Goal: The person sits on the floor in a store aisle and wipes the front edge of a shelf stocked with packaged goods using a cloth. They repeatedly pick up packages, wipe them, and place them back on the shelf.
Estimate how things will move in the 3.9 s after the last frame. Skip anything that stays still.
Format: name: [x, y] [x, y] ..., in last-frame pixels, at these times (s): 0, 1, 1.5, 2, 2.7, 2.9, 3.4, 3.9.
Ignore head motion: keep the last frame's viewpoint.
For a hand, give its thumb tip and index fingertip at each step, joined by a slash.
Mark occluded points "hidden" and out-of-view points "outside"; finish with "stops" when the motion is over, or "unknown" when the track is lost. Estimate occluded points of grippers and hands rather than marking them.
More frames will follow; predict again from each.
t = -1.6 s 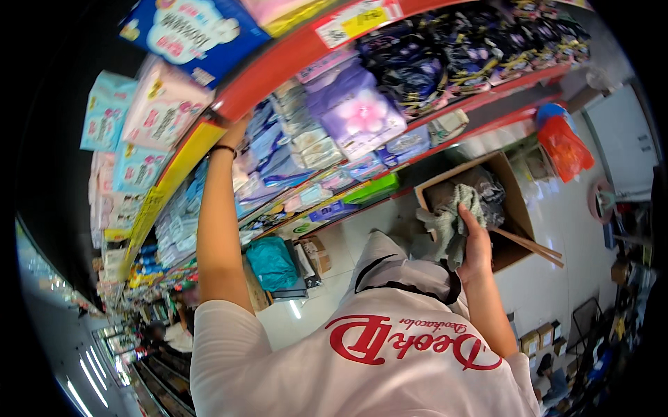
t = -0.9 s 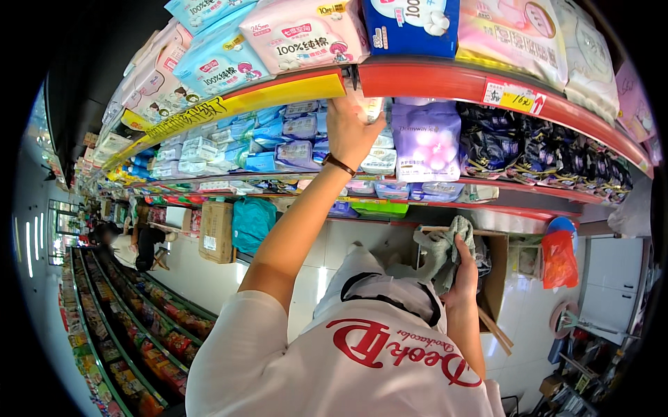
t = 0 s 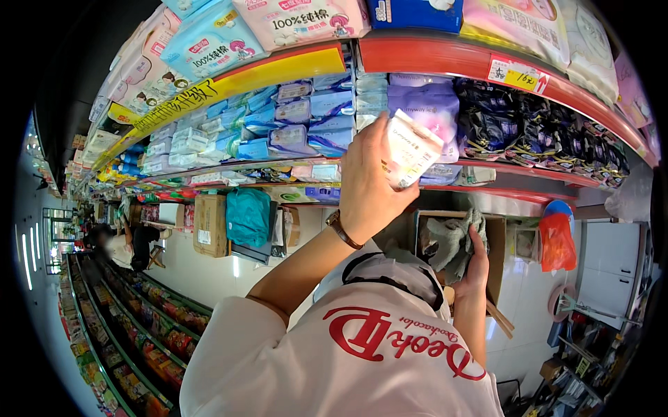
gray-green cleaning cloth: [455, 246] [462, 253] [438, 233] [383, 239] [303, 224] [294, 223] [287, 230] [274, 231]
small white and pink pad pack: [409, 149] [372, 79] stops
left hand: [411, 177]/[383, 114] [357, 70]/[336, 57] [333, 111]/[330, 94] [344, 136]/[332, 108] [267, 149]/[263, 135] [272, 149]/[267, 131] [283, 122]/[282, 103] [276, 111]/[276, 95]
right hand: [473, 228]/[461, 221] [483, 245]/[471, 237] [472, 224]/[450, 211] [415, 224]/[393, 213] [317, 198]/[305, 195] [312, 202]/[300, 199] [302, 209]/[293, 203] [288, 214]/[278, 211]

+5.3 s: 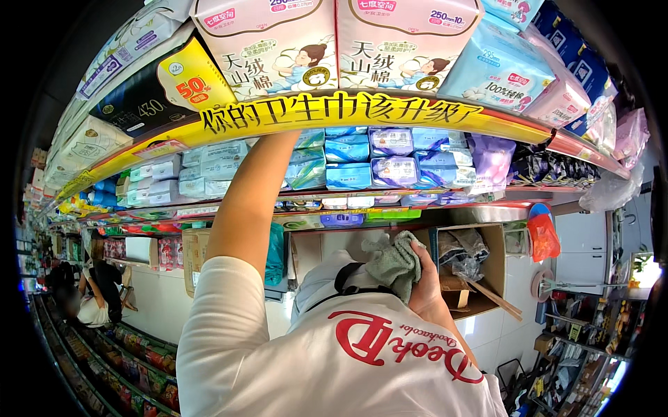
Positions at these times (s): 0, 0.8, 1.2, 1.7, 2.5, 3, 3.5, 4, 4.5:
gray-green cleaning cloth: [395, 265] [390, 265] [372, 268] [384, 259] [375, 208] [326, 270] [247, 279] [321, 272] [304, 312]
blue pad pack with green leaves: [305, 170] [305, 170] [308, 181] [297, 172] [344, 262] [361, 304] [316, 302] [276, 299] [275, 312]
left hand: [332, 99]/[324, 83] [313, 156]/[315, 134] [308, 190]/[309, 165] [301, 181]/[294, 154] [279, 260]/[315, 227] [305, 267]/[324, 232] [210, 266]/[238, 239] [245, 276]/[255, 249] [298, 322]/[264, 268]
right hand: [417, 243]/[393, 239] [412, 242]/[390, 239] [392, 241]/[371, 242] [401, 230]/[379, 229] [387, 204]/[362, 214] [355, 288]/[328, 276] [312, 317]/[282, 309] [306, 283]/[306, 256] [306, 317]/[292, 303]

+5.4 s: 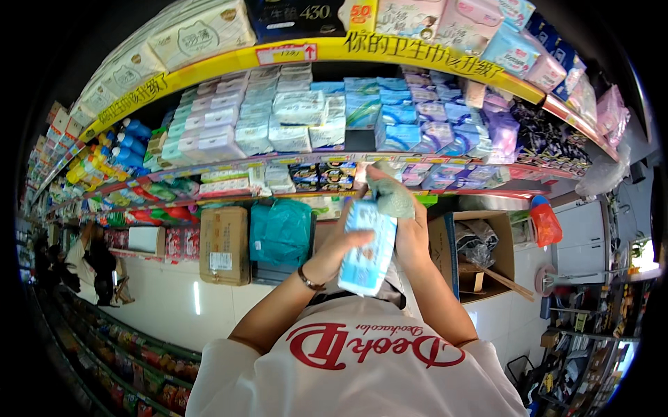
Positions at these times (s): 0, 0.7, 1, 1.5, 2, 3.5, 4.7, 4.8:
gray-green cleaning cloth: [390, 193] [391, 227] [391, 238] [398, 210] [399, 197] [420, 210] [342, 225] [342, 227]
blue pad pack with green leaves: [367, 247] [368, 242] [352, 223] [359, 200] [373, 159] [366, 132] stops
blue pad pack with green leaves: [362, 111] [362, 111] [362, 111] [362, 111] [362, 111] [368, 98] [323, 195] [324, 195]
left hand: [366, 234]/[367, 202] [377, 276]/[326, 184] [358, 233]/[340, 197] [366, 221]/[349, 174] [361, 179]/[369, 141] [353, 99]/[359, 78] [302, 185]/[345, 186] [303, 185]/[345, 185]
right hand: [389, 201]/[377, 177] [373, 219]/[347, 217] [389, 208]/[375, 210] [396, 206]/[395, 195] [410, 189]/[399, 178] [432, 201]/[420, 192] [342, 272]/[309, 233] [343, 273]/[310, 234]

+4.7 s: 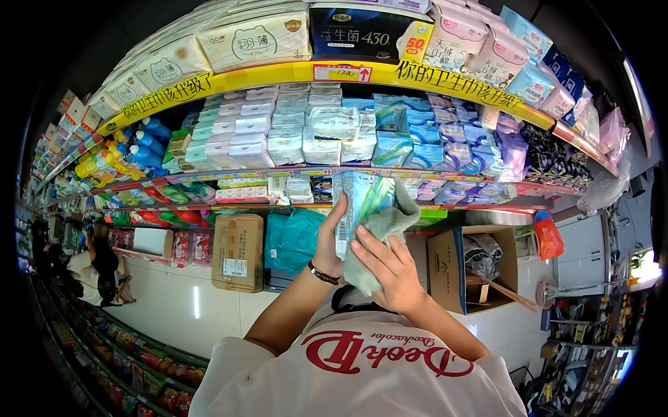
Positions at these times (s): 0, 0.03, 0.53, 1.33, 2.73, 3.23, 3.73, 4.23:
gray-green cleaning cloth: [382, 235] [382, 236] [398, 239] [437, 171] [465, 169] [429, 233] [428, 224] [454, 187]
blue pad pack with green leaves: [364, 206] [366, 206] [365, 192] [424, 181] [449, 180] [448, 176] [446, 176] [414, 112]
left hand: [344, 196]/[382, 198] [345, 196]/[382, 198] [331, 180]/[362, 168] [415, 208]/[428, 168] [438, 176]/[424, 166] [440, 191]/[420, 167] [442, 202]/[420, 157] [397, 127]/[400, 100]
right hand: [378, 278]/[355, 242] [379, 278]/[357, 242] [405, 259]/[401, 227] [448, 173]/[434, 165] [462, 179]/[456, 168] [445, 190]/[426, 184] [447, 183]/[425, 185] [463, 180]/[455, 174]

